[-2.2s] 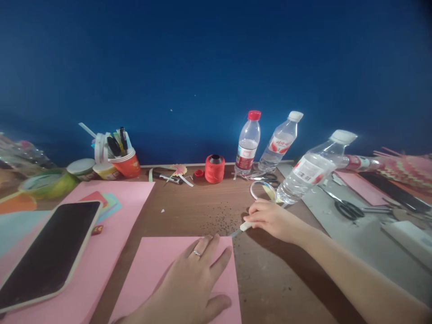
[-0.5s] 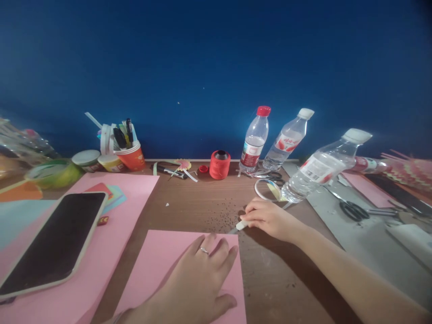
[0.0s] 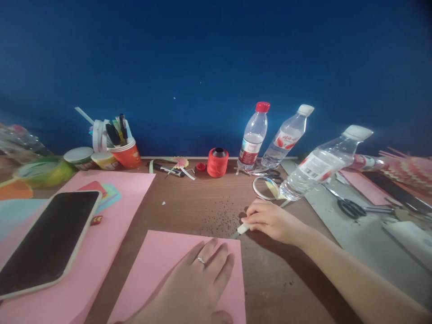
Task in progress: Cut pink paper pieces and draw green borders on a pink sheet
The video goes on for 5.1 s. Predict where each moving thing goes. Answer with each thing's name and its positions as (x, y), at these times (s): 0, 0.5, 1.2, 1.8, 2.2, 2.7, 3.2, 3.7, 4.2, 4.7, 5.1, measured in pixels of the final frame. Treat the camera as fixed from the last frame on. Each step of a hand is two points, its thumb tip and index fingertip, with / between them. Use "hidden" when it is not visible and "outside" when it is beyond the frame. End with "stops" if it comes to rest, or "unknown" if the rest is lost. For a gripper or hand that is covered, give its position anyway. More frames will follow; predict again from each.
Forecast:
white-handled knife: (242, 229) (239, 230) (241, 228) (236, 230) (233, 229) (224, 230) (221, 228) (216, 229) (211, 229) (206, 229) (200, 228)
large pink paper sheet: (178, 274) (178, 276) (178, 277) (178, 278) (178, 280) (179, 282) (179, 282) (180, 282) (181, 284) stops
left hand: (231, 315)/(233, 258) (223, 316)/(234, 259) (234, 317)/(234, 258) (236, 321)/(235, 259) (237, 320)/(235, 259) (237, 322)/(234, 259) (238, 319)/(234, 258) (237, 317)/(232, 256) stops
right hand: (250, 224)/(241, 225) (246, 225)/(239, 227) (249, 223)/(241, 225) (243, 224)/(236, 224) (240, 224)/(233, 225) (231, 225)/(224, 225) (229, 225)/(221, 226) (223, 225)/(216, 225) (219, 224)/(211, 225) (213, 224)/(205, 225) (207, 224)/(199, 225)

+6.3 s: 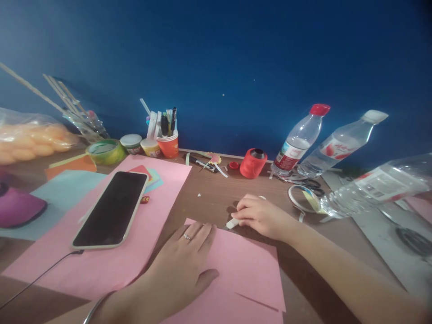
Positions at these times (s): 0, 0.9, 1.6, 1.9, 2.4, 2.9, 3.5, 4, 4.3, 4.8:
white-handled knife: (232, 224) (227, 224) (225, 223) (223, 223) (226, 221) (222, 220) (216, 219) (231, 217) stops
large pink paper sheet: (227, 281) (226, 281) (227, 282) (227, 281) (227, 282) (227, 281) (227, 282) (239, 284) stops
left hand: (209, 265)/(215, 229) (209, 266)/(214, 237) (208, 267)/(208, 230) (207, 267)/(208, 236) (206, 268)/(209, 237) (206, 267)/(208, 239) (207, 267)/(208, 238) (221, 296)/(226, 243) (222, 300)/(225, 241) (223, 293)/(223, 235)
right hand: (240, 221)/(232, 221) (235, 221)/(227, 221) (233, 221)/(225, 220) (230, 221)/(222, 220) (233, 218)/(225, 218) (230, 218)/(221, 218) (223, 218)/(215, 217) (239, 216)/(229, 215) stops

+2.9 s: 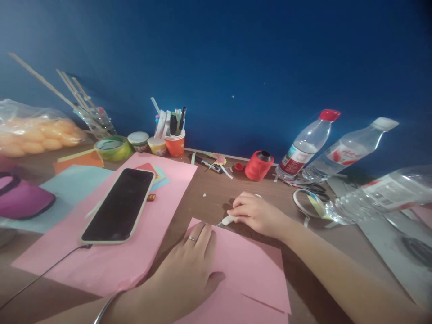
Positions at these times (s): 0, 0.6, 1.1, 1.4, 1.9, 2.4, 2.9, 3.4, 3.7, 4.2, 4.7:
white-handled knife: (227, 221) (221, 219) (236, 218) (238, 218) (238, 218) (235, 217) (229, 215) (231, 215) (229, 214) (227, 213) (224, 213)
large pink paper sheet: (232, 282) (232, 283) (244, 285) stops
left hand: (212, 267)/(213, 239) (213, 267)/(213, 238) (226, 296)/(231, 244) (228, 300)/(230, 241) (228, 293)/(228, 235) (232, 296)/(229, 236) (232, 299)/(229, 237) (234, 303)/(234, 239) (234, 311)/(235, 241) stops
right hand: (235, 219)/(227, 218) (228, 218)/(221, 217) (244, 217)/(235, 216) (245, 217)/(237, 215) (246, 217)/(238, 215) (242, 216)/(234, 214) (236, 215)/(228, 214) (237, 213)/(229, 212) (236, 212)/(228, 212) (234, 212)/(226, 211) (231, 212)/(223, 210)

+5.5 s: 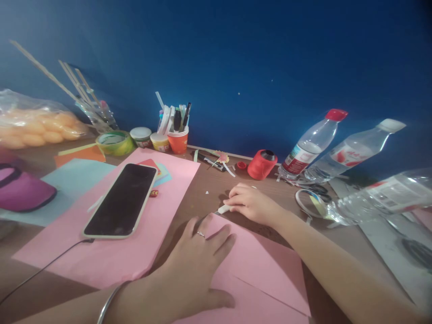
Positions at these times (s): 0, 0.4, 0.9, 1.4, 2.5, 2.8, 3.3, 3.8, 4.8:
white-handled knife: (223, 209) (222, 208) (230, 194) (274, 202) (331, 214) stops
large pink paper sheet: (249, 284) (249, 284) (245, 298) (247, 302) (243, 276) (255, 282) (263, 284) (261, 252) (256, 237)
narrow pink paper strip: hidden hidden (254, 261) (288, 299) (252, 230) (282, 243) stops
left hand: (237, 304)/(236, 237) (241, 303)/(236, 237) (236, 306)/(236, 238) (233, 306)/(237, 240) (207, 225)/(201, 199) (217, 245)/(221, 217) (216, 236)/(218, 208) (226, 210)/(218, 200) (216, 206)/(213, 199)
right hand: (231, 209)/(223, 207) (229, 208)/(221, 206) (239, 194)/(233, 191) (277, 200)/(270, 196) (271, 246)/(273, 237) (283, 241)/(281, 240) (286, 234)/(282, 219) (296, 220)/(292, 217) (292, 223)/(283, 208)

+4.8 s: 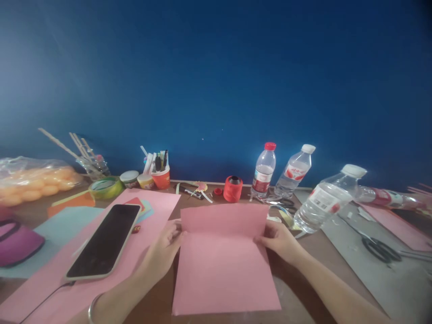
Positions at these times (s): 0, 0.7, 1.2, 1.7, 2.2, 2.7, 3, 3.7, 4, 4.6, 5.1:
large pink paper sheet: (225, 257) (221, 291) (230, 308) (225, 291) (221, 305) (221, 303) (221, 305) (221, 301) (222, 303) (225, 269) (220, 260)
left hand: (189, 233)/(189, 227) (196, 255)/(208, 258) (224, 322)/(238, 273) (214, 273)/(218, 246) (217, 274)/(210, 253) (216, 272)/(209, 252) (216, 272)/(209, 253) (210, 255)/(212, 247) (229, 261)/(229, 261) (188, 249)/(199, 231) (188, 241)/(196, 231)
right hand: (254, 239)/(249, 227) (254, 245)/(260, 256) (244, 234)/(239, 225) (234, 249)/(228, 242) (231, 253)/(230, 259) (231, 252)/(229, 260) (231, 253)/(231, 262) (232, 256)/(238, 267) (233, 255)/(231, 264) (251, 244)/(253, 245) (251, 233)/(251, 232)

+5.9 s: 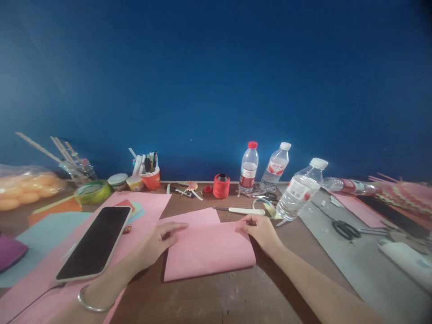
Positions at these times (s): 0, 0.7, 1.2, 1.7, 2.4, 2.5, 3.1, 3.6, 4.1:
large pink paper sheet: (209, 250) (212, 247) (213, 246) (212, 246) (213, 236) (212, 219) (216, 262) (216, 260) (215, 266)
left hand: (179, 236)/(187, 226) (177, 230)/(183, 226) (178, 231)/(181, 226) (176, 230)/(180, 228) (168, 228)/(175, 228) (162, 229)/(169, 231) (169, 279)/(189, 288) (201, 285)/(199, 289) (205, 277)/(216, 251)
right hand: (237, 227)/(239, 225) (241, 222)/(240, 224) (240, 223)/(240, 222) (240, 224)/(240, 223) (251, 220)/(250, 222) (258, 222)/(254, 226) (265, 278)/(253, 294) (231, 270)/(242, 279) (221, 258)/(210, 242)

